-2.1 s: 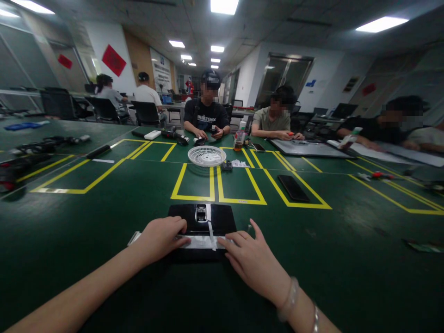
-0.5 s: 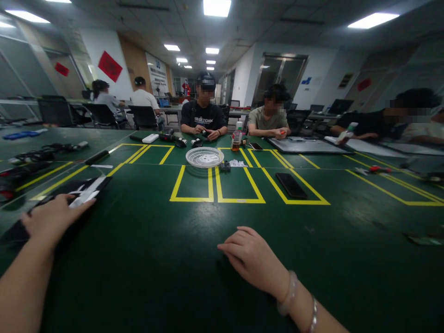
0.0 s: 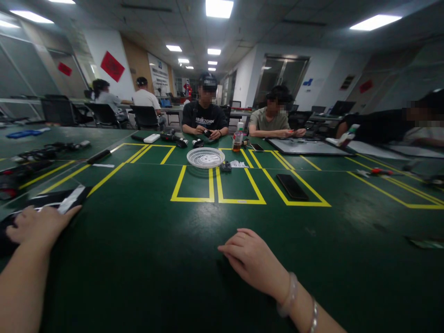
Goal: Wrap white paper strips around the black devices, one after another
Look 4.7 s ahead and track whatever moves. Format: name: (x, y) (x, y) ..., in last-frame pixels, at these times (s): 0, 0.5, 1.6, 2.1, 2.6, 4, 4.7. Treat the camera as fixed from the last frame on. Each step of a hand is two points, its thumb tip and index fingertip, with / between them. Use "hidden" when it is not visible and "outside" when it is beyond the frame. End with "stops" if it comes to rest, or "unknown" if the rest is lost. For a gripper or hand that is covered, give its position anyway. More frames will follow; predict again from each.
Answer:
flat glossy black device: (53, 211) (41, 219) (41, 219) (41, 219) (45, 217) (199, 232) (199, 232)
white ribbon strip with tape: hidden hidden (189, 240) (182, 245) (182, 245) (183, 253) (184, 244)
right hand: (229, 253)/(218, 253) (229, 254)/(217, 254) (226, 253)/(216, 239) (225, 261)/(215, 251) (225, 262)/(214, 252) (226, 256)/(218, 253) (225, 255)/(218, 242)

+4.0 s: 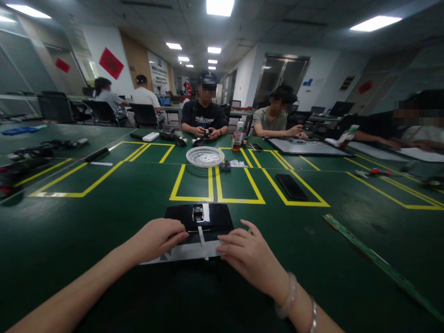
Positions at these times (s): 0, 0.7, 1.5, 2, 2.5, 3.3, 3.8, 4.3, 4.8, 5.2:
flat glossy black device: (198, 231) (198, 231) (198, 231) (198, 232) (166, 203) (44, 211) stops
white ribbon strip with tape: (182, 253) (183, 243) (182, 245) (179, 245) (147, 218) (58, 208) (58, 212) (62, 208) (184, 238) (180, 243)
left hand: (186, 236)/(183, 242) (182, 241)/(176, 240) (186, 243)/(188, 232) (196, 262)/(203, 221) (170, 222)/(171, 200) (89, 201)/(82, 218) (92, 203)/(73, 228) (104, 192)/(106, 190) (188, 244)/(200, 231) (172, 219)/(175, 205)
right hand: (225, 256)/(217, 253) (224, 255)/(217, 242) (214, 265)/(212, 240) (214, 265)/(211, 241) (223, 252)/(214, 231) (223, 256)/(213, 233) (222, 257)/(213, 234) (223, 257)/(213, 234) (227, 251)/(213, 237) (226, 252)/(213, 245)

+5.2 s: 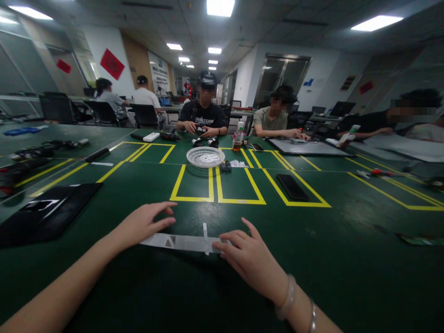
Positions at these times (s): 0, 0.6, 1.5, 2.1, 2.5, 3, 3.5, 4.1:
flat glossy black device: (47, 213) (47, 212) (200, 230) (200, 230) (200, 230) (200, 230) (200, 230) (191, 225)
white ribbon strip with tape: (180, 243) (168, 259) (173, 279) (187, 241) (185, 239) (186, 239) (184, 240) (176, 236)
left hand: (172, 219)/(175, 206) (90, 204)/(68, 214) (194, 257)/(204, 228) (180, 236)/(177, 239) (182, 236)/(177, 233) (181, 236)/(178, 235) (189, 250)/(197, 219) (188, 252)/(196, 215)
right hand: (226, 252)/(213, 246) (222, 267)/(208, 259) (222, 280)/(212, 277) (232, 246)/(219, 241) (233, 246)/(220, 240) (227, 250)/(219, 242) (227, 250)/(218, 242) (231, 241)/(219, 226)

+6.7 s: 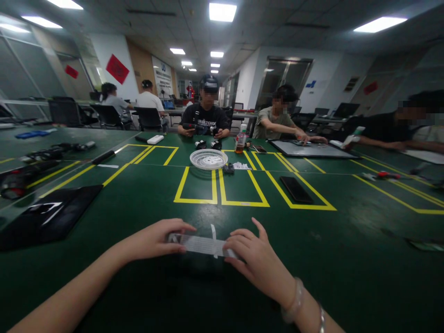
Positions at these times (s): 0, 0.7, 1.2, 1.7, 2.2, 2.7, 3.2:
flat glossy black device: (49, 216) (49, 215) (189, 211) (203, 231) stops
white ribbon strip with tape: (187, 243) (183, 253) (179, 268) (181, 264) (188, 237) stops
left hand: (185, 245)/(194, 229) (92, 203)/(65, 214) (183, 234)/(188, 207) (195, 244)/(199, 239) (185, 235)/(182, 234) (184, 238)/(174, 235) (195, 250)/(199, 222)
right hand: (230, 258)/(224, 251) (231, 268)/(218, 261) (230, 277)/(215, 269) (228, 269)/(217, 264) (236, 244)/(223, 239) (233, 249)/(222, 241) (226, 254)/(220, 241)

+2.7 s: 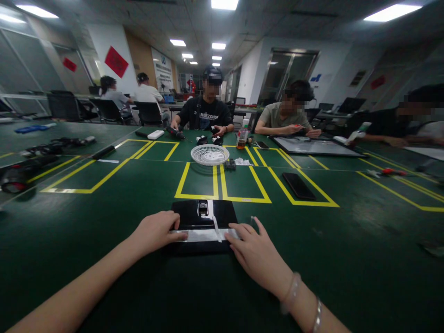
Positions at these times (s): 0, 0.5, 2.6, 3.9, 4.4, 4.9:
flat glossy black device: (204, 227) (204, 227) (204, 227) (204, 227) (40, 215) (113, 222)
white ribbon strip with tape: (189, 235) (190, 235) hidden (186, 246) (186, 248) (183, 250)
left hand: (185, 234)/(175, 231) (196, 246)/(200, 219) unknown
right hand: (234, 246)/(224, 237) (228, 250)/(222, 237) (236, 250)/(226, 242) (227, 267)/(217, 252) (228, 265)/(215, 249) (229, 269)/(215, 254)

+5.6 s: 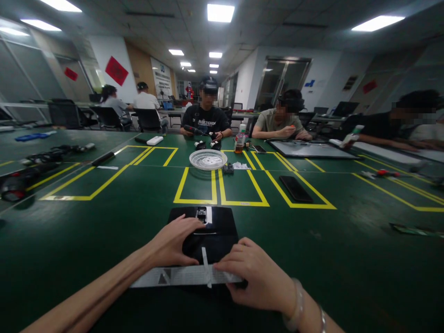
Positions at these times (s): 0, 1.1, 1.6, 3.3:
flat glossy black device: (201, 235) (201, 234) (202, 235) (39, 222)
white ribbon strip with tape: (180, 276) (187, 244) (188, 244) (59, 216)
left hand: (194, 263)/(205, 226) (188, 250)/(193, 239) (194, 266)/(206, 225) (87, 207)/(73, 227)
right hand: (230, 285)/(212, 271) (227, 258)/(218, 247) (227, 254)/(218, 237) (232, 255)/(218, 239)

